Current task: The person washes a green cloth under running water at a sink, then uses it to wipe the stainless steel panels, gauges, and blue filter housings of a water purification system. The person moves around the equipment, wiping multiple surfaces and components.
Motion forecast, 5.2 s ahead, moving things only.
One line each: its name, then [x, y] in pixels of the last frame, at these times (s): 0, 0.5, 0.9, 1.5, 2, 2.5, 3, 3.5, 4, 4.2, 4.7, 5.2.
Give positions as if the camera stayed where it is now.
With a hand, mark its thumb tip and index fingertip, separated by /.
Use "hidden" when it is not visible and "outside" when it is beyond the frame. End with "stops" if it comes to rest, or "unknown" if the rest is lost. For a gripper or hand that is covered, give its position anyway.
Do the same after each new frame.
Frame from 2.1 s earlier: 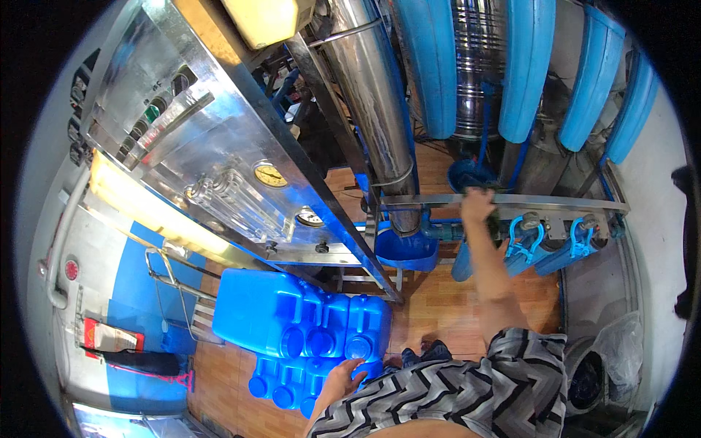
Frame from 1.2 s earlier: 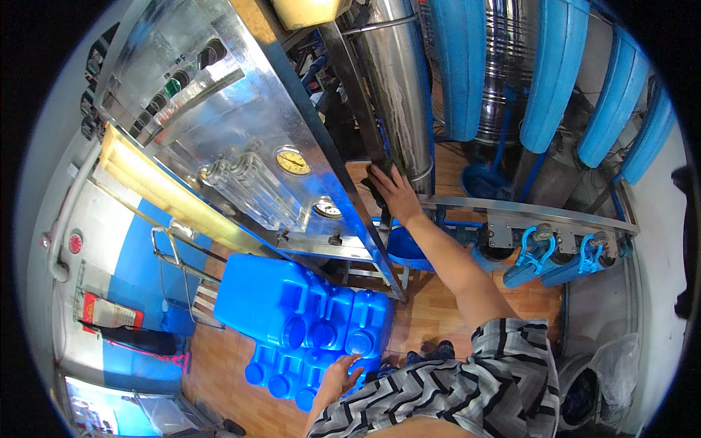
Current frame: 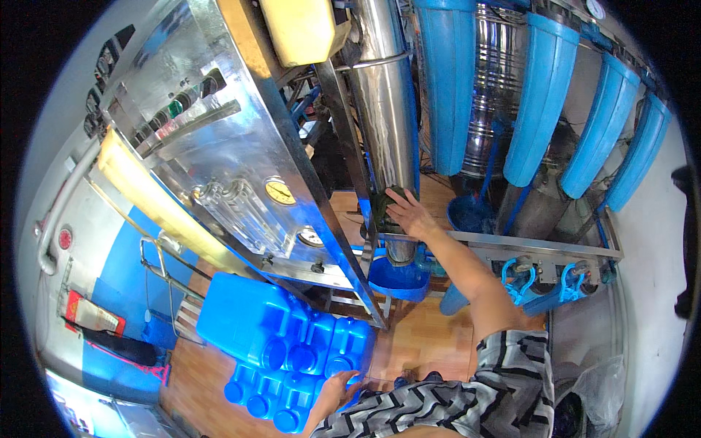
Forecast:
green cloth: [386, 208] [408, 177] [393, 68] [362, 247] [438, 219] [407, 250] [448, 266] [512, 253] [532, 259] [530, 262] [515, 258] [473, 273]
blue plastic filter wrench: [517, 281] [517, 281] [517, 281] [517, 281] [517, 281] [517, 281] [517, 281] [517, 281] [506, 280] [509, 264] [510, 334] [467, 333]
left hand: [360, 384]/[357, 373] [362, 382]/[358, 370] [363, 375]/[360, 364] [368, 378]/[368, 367] [361, 380]/[362, 368] [369, 359]/[372, 350] [435, 320]/[438, 312] [497, 287]/[496, 274] [498, 268]/[495, 261] [504, 259]/[500, 253] [499, 332]/[505, 322] [454, 337]/[457, 328]
right hand: [398, 223]/[386, 212] [411, 177]/[410, 173] [406, 48]/[396, 49] [365, 268]/[358, 259] [445, 236]/[439, 225] [391, 267]/[390, 266] [458, 268]/[457, 266] [527, 246]/[520, 247] [537, 271]/[532, 263] [536, 282]/[527, 277] [483, 255]/[480, 253] [475, 301]/[472, 299]

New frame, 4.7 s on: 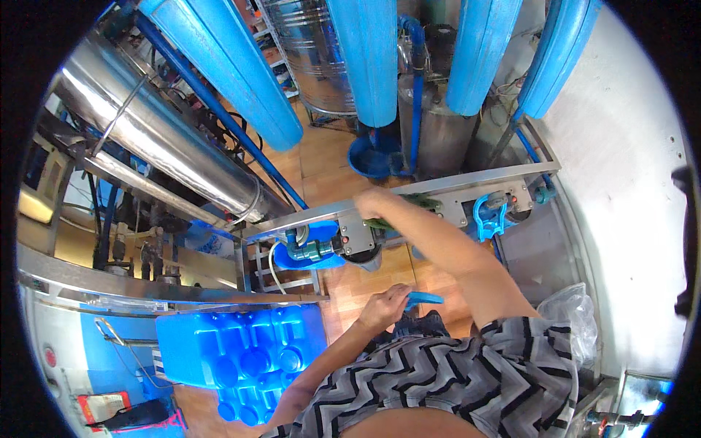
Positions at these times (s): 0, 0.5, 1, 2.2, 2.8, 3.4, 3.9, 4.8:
green cloth: [411, 205] [358, 241] [288, 254] [398, 276] [366, 270] [355, 264] [346, 223] [433, 233]
blue plastic filter wrench: [422, 299] [371, 309] [345, 324] [320, 337] [321, 336] [318, 333] [320, 327] [319, 326]
left hand: [406, 300]/[408, 289] [358, 316]/[357, 307] [335, 333]/[330, 326] [312, 342]/[305, 335] [313, 344]/[305, 338] [307, 341]/[300, 335] [312, 336]/[304, 330] [310, 336]/[304, 330]
right hand: [368, 215]/[366, 212] [370, 272]/[366, 269] [293, 262]/[288, 256] [375, 276]/[364, 264] [366, 266]/[365, 260] [369, 265]/[365, 261] [349, 255]/[337, 242] [436, 241]/[434, 225]

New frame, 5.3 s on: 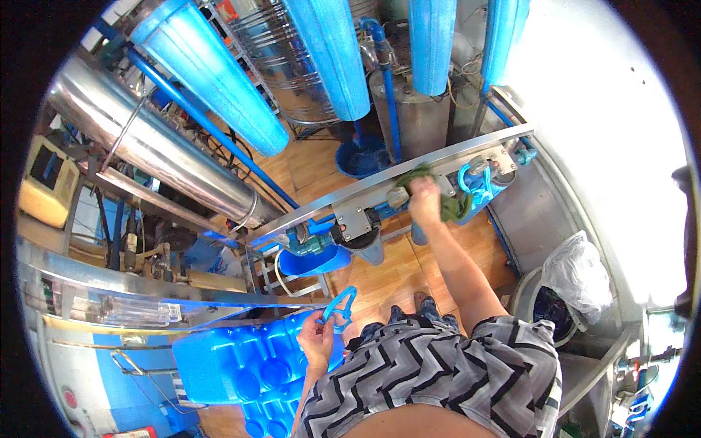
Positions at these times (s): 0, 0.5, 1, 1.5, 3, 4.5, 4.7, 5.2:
green cloth: [436, 193] [410, 204] [378, 260] [402, 174] [399, 211] [466, 199] [441, 190] [421, 187]
blue plastic filter wrench: [338, 309] [356, 304] [352, 300] [364, 288] [411, 230] [395, 213] [395, 212] [408, 206]
left hand: [331, 320]/[323, 314] [343, 313]/[335, 307] [338, 311]/[330, 306] [348, 299]/[340, 291] [387, 242]/[382, 235] [374, 219]/[371, 213] [372, 224]/[365, 211] [393, 223]/[391, 211]
right hand: [420, 195]/[412, 184] [403, 229]/[402, 215] [398, 245]/[397, 232] [380, 196]/[389, 191] [389, 195]/[391, 193] [428, 190]/[425, 173] [426, 212]/[424, 192] [421, 217]/[416, 199]

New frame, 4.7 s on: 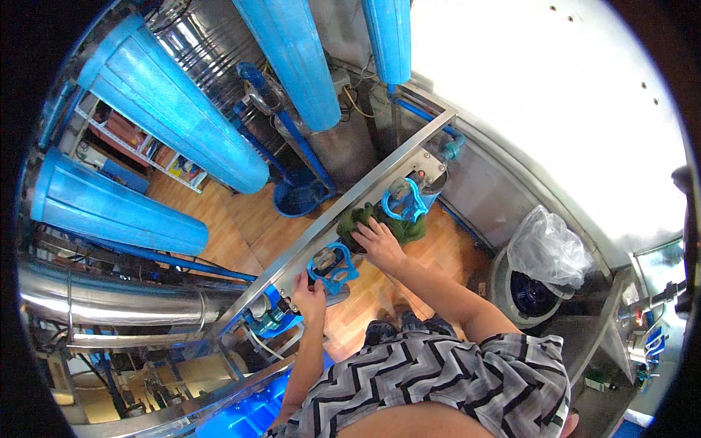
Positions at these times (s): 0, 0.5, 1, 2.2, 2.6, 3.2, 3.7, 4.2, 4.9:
green cloth: [372, 222] [351, 228] [408, 263] [411, 169] [368, 211] [425, 199] [388, 193] [402, 186] [378, 205]
blue plastic filter wrench: [404, 201] [404, 201] [404, 201] [413, 263] [406, 277] [400, 285] [391, 291] [388, 294] [387, 283]
left hand: [316, 280]/[305, 270] [331, 282]/[324, 272] [357, 285]/[356, 281] [400, 265]/[392, 258] [398, 277]/[389, 270] [391, 290]/[384, 284] [382, 296]/[373, 289] [376, 302]/[368, 293] [378, 292]/[369, 287]
right hand: [365, 249]/[355, 232] [361, 257]/[349, 243] [378, 263]/[374, 258] [418, 166]/[411, 161] [341, 230]/[342, 230] [422, 187]/[412, 174] [390, 178]/[392, 174] [411, 174]/[411, 169] [369, 191]/[368, 187]

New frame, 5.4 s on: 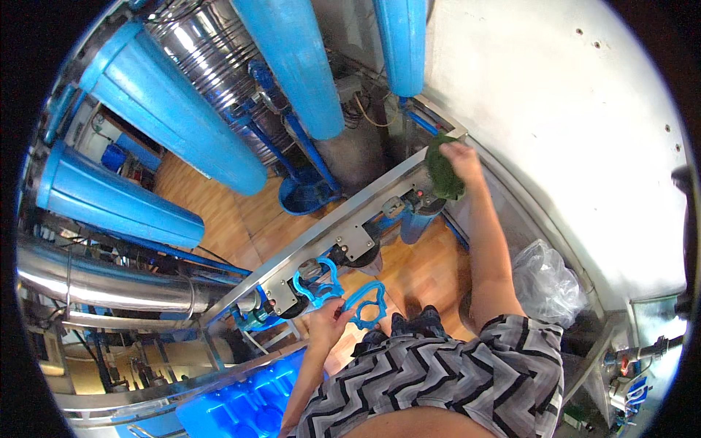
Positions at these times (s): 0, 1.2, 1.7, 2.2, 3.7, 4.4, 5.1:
green cloth: [442, 170] [403, 242] [419, 206] [456, 228] [452, 177] [473, 177] [455, 156]
blue plastic filter wrench: [366, 304] [357, 294] [360, 297] [367, 296] [364, 295] [367, 294] [371, 284]
left hand: [352, 311]/[346, 304] [339, 304]/[334, 297] [344, 306]/[338, 299] [350, 304]/[343, 297] [346, 304]/[340, 298] [351, 302]/[344, 297] [357, 295]/[349, 289]
right hand: [437, 154]/[437, 155] [412, 246]/[410, 233] [404, 222]/[406, 214] [434, 222]/[434, 205] [421, 187]/[413, 171] [448, 171]/[458, 153] [455, 157]/[463, 152]

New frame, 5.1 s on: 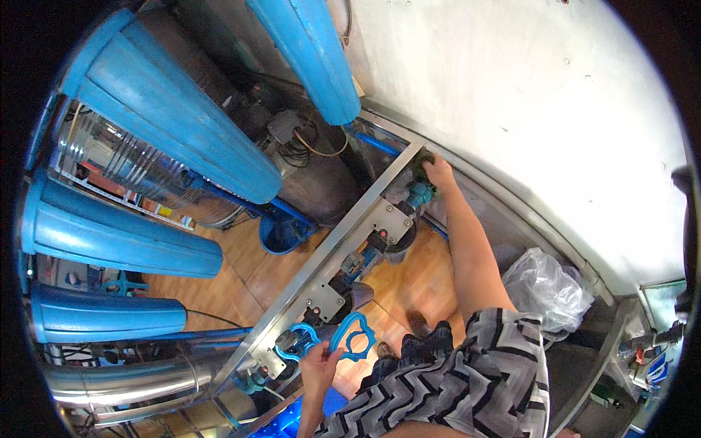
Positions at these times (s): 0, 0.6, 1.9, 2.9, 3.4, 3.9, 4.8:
green cloth: [422, 165] [418, 209] [428, 186] [419, 218] [394, 268] [381, 256] [383, 255]
blue plastic filter wrench: [353, 336] [365, 323] [364, 328] [353, 341] [345, 345] [333, 365] [333, 356]
left hand: [340, 351]/[332, 346] [350, 334]/[343, 328] [350, 339]/[343, 332] [341, 353]/[334, 346] [331, 359]/[324, 353] [321, 376]/[314, 370] [319, 369]/[312, 364]
right hand: [421, 167]/[429, 159] [415, 200]/[432, 187] [425, 187]/[428, 195] [417, 231]/[422, 215] [395, 248]/[405, 243] [391, 240]/[392, 238] [383, 241]/[390, 238]

